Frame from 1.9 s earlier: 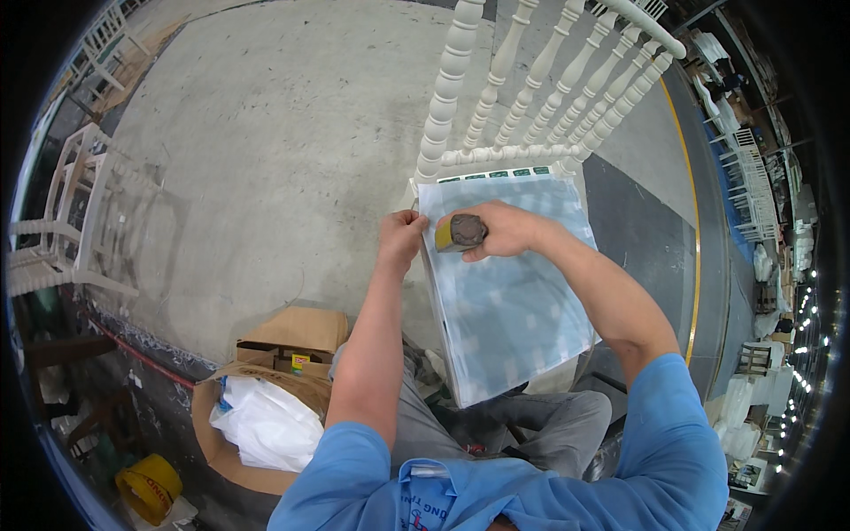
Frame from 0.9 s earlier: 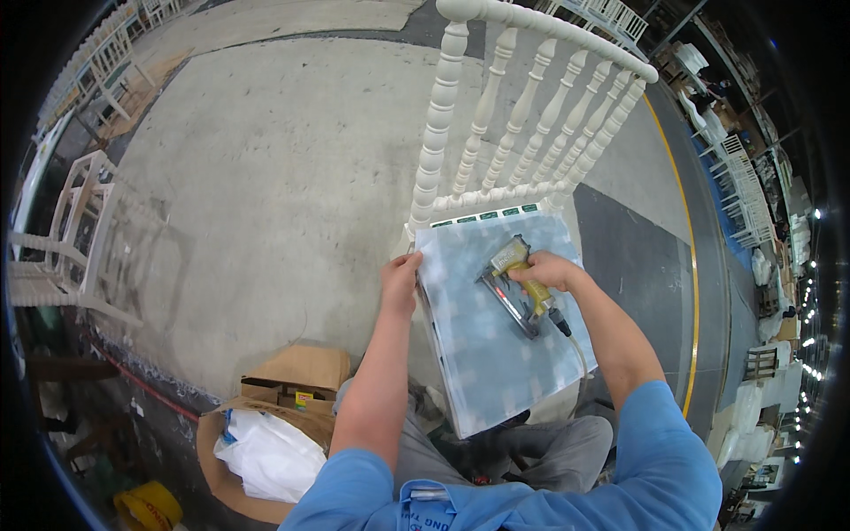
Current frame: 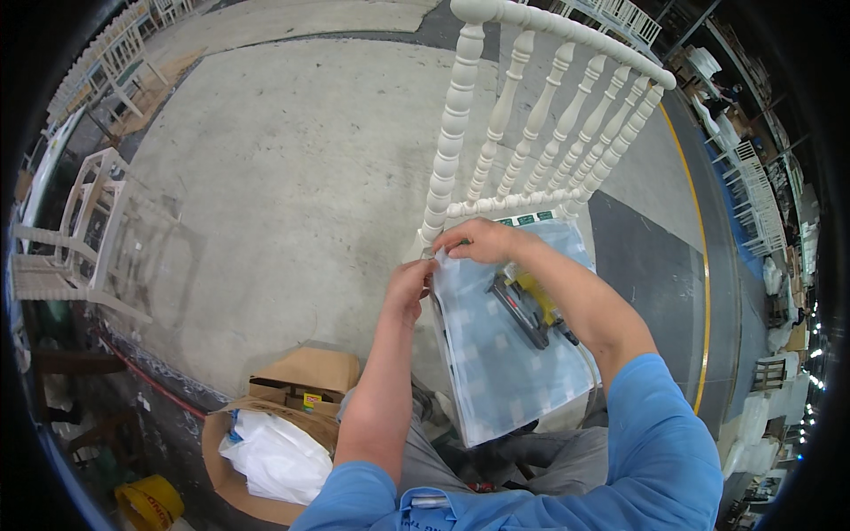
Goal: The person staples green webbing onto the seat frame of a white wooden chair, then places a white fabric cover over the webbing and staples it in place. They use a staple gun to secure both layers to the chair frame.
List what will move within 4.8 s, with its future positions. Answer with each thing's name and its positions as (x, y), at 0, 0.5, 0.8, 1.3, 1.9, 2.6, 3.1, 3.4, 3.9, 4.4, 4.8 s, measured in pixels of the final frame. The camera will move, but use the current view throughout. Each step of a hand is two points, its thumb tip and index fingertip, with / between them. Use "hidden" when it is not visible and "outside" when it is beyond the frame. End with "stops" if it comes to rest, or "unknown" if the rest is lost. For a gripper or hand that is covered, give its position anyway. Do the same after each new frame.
yellow pneumatic staple gun: (526, 304) (526, 304) (526, 304) (526, 304) (526, 304) (528, 289) (499, 255) (464, 246) (454, 249) (593, 264) (727, 486)
white wooden chair with fabric-covered seat: (515, 227) (515, 227) (515, 227) (515, 227) (515, 227) (515, 227) (515, 227) (515, 227) (515, 227) (512, 243) (558, 259)
left hand: (436, 262)/(438, 266) (443, 263)/(443, 269) (434, 261)/(434, 265) (440, 262)/(436, 257) (430, 261)/(426, 261) (430, 259)/(420, 257) (434, 257)/(417, 250) (430, 256)/(417, 248) (427, 253)/(419, 247) (430, 248)/(417, 246) (456, 247)/(465, 235)
right hand: (453, 255)/(435, 248) (458, 259)/(438, 238) (455, 258)/(443, 241) (452, 259)/(450, 251) (443, 243)/(445, 239) (532, 299)/(539, 285) (486, 274)/(486, 245) (466, 274)/(468, 256) (459, 272)/(449, 248) (578, 284)/(584, 248) (749, 470)/(739, 464)

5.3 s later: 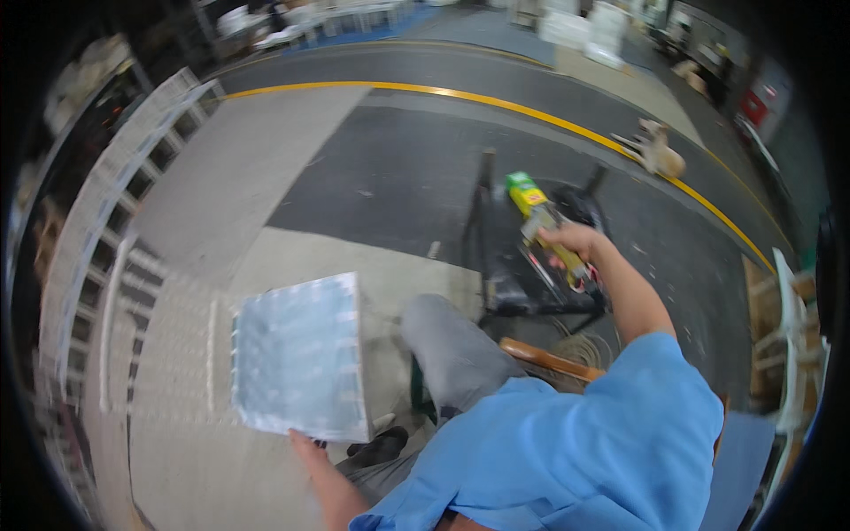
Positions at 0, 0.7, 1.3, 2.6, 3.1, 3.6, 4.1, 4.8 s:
yellow pneumatic staple gun: (555, 247) (529, 246) (504, 245) hidden hidden hidden hidden hidden
white wooden chair with fabric-covered seat: (250, 358) (236, 369) (208, 320) (268, 65) (252, 60) (224, 58) (219, 69) (219, 60)
left hand: (284, 420)/(295, 410) (223, 441)/(218, 441) (91, 372)/(105, 364) (140, 80)/(161, 63) (162, 79)/(174, 64) (167, 68)/(179, 58) stops
right hand: (536, 231)/(538, 242) (479, 280)/(475, 263) (385, 345)/(386, 334) outside outside outside (215, 10)/(215, 15) (212, 17)/(211, 21)

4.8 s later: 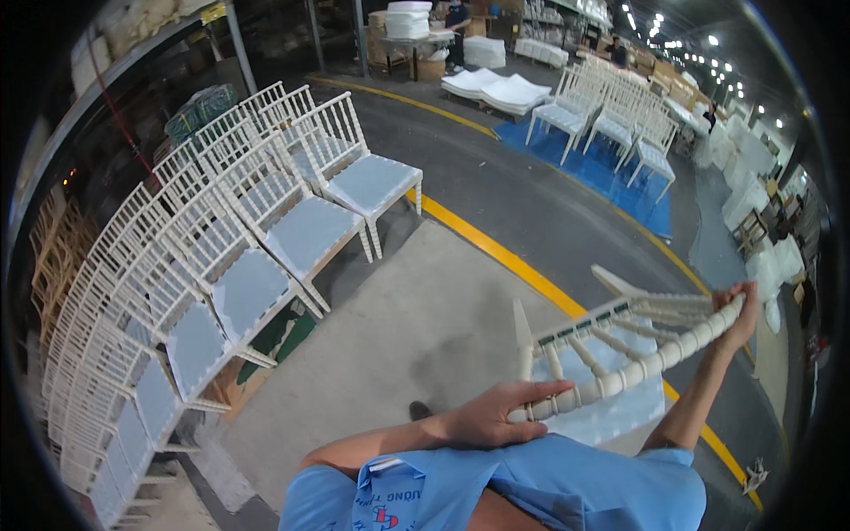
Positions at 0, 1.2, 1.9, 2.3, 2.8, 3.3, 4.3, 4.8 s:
white wooden chair with fabric-covered seat: (608, 358) (435, 224) (427, 234) (423, 220) (409, 206) (409, 206) hidden hidden
left hand: (541, 435)/(569, 384) (375, 156)/(381, 153) (371, 155)/(375, 151) (368, 152)/(368, 146) (364, 81)/(371, 78) (322, 323)/(298, 319) outside unknown
right hand: (755, 285)/(740, 289) (436, 103)/(431, 114) (449, 202)/(448, 211) (453, 205)/(453, 212) (483, 232)/(486, 236) (338, 301)/(341, 304) outside outside

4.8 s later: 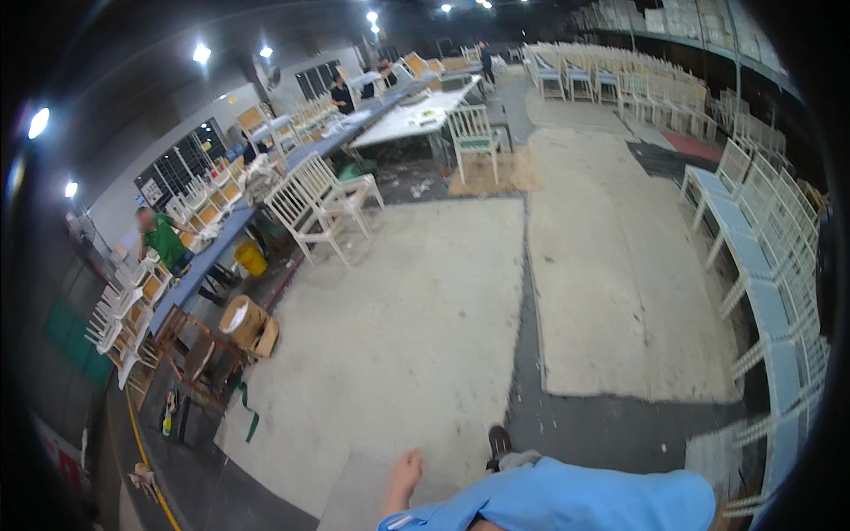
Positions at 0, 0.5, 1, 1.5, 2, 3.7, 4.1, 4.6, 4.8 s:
white wooden chair frame with open seat: (332, 194) (332, 194) (332, 194) (332, 194) (332, 194) (260, 227) (238, 280) (215, 333) (215, 362)
left hand: (423, 450)/(421, 444) (366, 402)/(367, 407) (324, 275)/(325, 281) (316, 274)/(319, 280) (291, 202)/(289, 203) (256, 233)/(257, 238) (255, 261)/(262, 264) (237, 300)/(244, 298) (230, 331)/(236, 328)
right hand: (611, 496)/(614, 500) (483, 249)/(484, 253) (456, 300)/(458, 304) (384, 175)/(387, 178) (360, 204)/(365, 210) (319, 187)/(320, 187) (267, 248)/(268, 250) (217, 319)/(219, 322) (215, 348)/(216, 351)

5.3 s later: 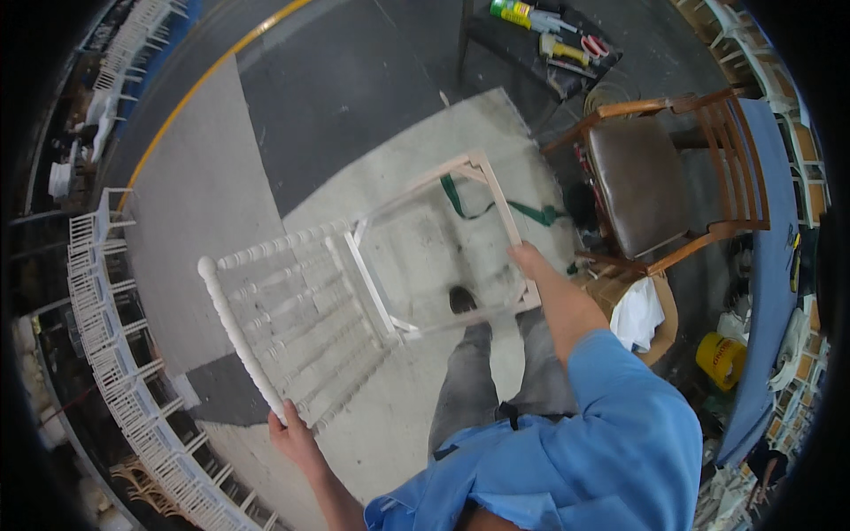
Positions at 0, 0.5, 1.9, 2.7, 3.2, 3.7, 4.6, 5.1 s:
white wooden chair frame with open seat: (365, 285) (373, 294) (381, 291) (408, 279) (422, 277) (442, 264) stops
green webbing strap: (489, 208) (489, 208) (489, 208) (545, 236) (584, 189) (537, 181) (543, 157) (544, 219)
left hand: (285, 400)/(291, 410) (294, 398)/(286, 409) (533, 253)/(512, 255) (522, 250)/(507, 256) (541, 213)/(523, 212) (549, 214)/(547, 213) (615, 242)/(598, 243) unknown
right hand: (503, 246)/(509, 243) (555, 273)/(553, 263) (523, 207)/(524, 203) (540, 238)/(545, 228) (581, 169)/(571, 184) (594, 71)/(579, 88) (459, 91)/(462, 111) (522, 223)/(518, 215)

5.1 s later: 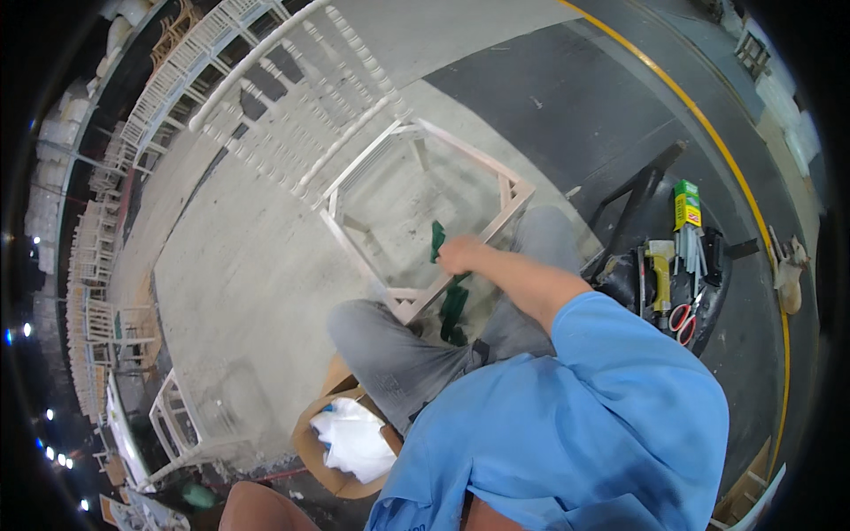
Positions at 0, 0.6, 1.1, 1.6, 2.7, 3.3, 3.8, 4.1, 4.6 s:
green webbing strap: (452, 289) (460, 285) (457, 293) (441, 282) (403, 268) (403, 283) (394, 270) (390, 256) (392, 244)
right hand: (438, 261)/(451, 261) (441, 257)/(454, 258) (439, 260)/(452, 260) (444, 286)/(458, 286) (394, 239)/(393, 249) (407, 261)/(400, 252) (397, 247)/(391, 242) (374, 218)/(372, 215) (351, 194)/(353, 195)

